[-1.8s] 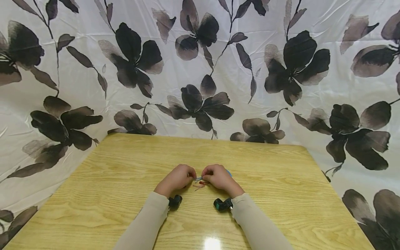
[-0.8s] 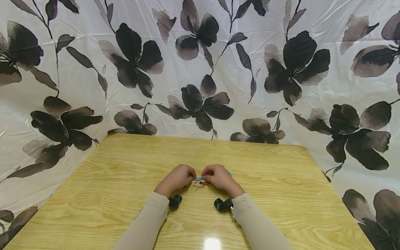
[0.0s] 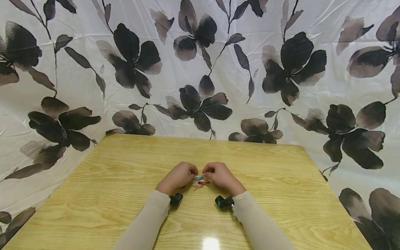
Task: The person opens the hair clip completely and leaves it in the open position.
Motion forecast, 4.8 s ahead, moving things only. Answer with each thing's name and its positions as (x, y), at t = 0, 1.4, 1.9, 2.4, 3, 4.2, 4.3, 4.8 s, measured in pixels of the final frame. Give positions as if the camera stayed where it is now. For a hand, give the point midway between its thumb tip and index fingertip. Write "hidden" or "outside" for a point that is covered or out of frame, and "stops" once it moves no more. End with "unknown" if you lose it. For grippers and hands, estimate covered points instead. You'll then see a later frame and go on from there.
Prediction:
left hand: (191, 174) (209, 162) (214, 161) (216, 162) (217, 167) stops
right hand: (198, 172) (216, 162) (220, 167) (222, 172) (221, 174) (221, 172) stops

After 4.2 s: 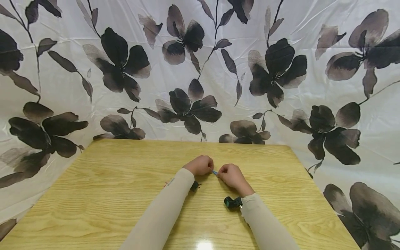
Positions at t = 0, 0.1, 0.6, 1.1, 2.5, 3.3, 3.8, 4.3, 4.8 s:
blue snap hair clip: (216, 173) (216, 172) (216, 170) (214, 167) (205, 166) (199, 169) stops
left hand: (206, 170) (206, 169) (207, 167) (204, 165) (194, 166) (189, 170) (187, 172) stops
right hand: (212, 174) (212, 173) (212, 171) (211, 167) (202, 165) (196, 168) (194, 169) stops

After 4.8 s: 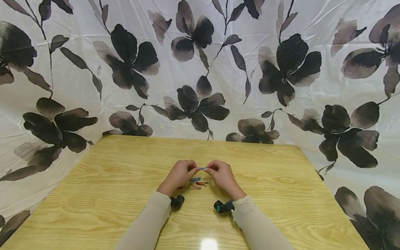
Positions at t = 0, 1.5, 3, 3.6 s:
blue snap hair clip: (203, 169) (203, 168) (198, 173) (197, 175)

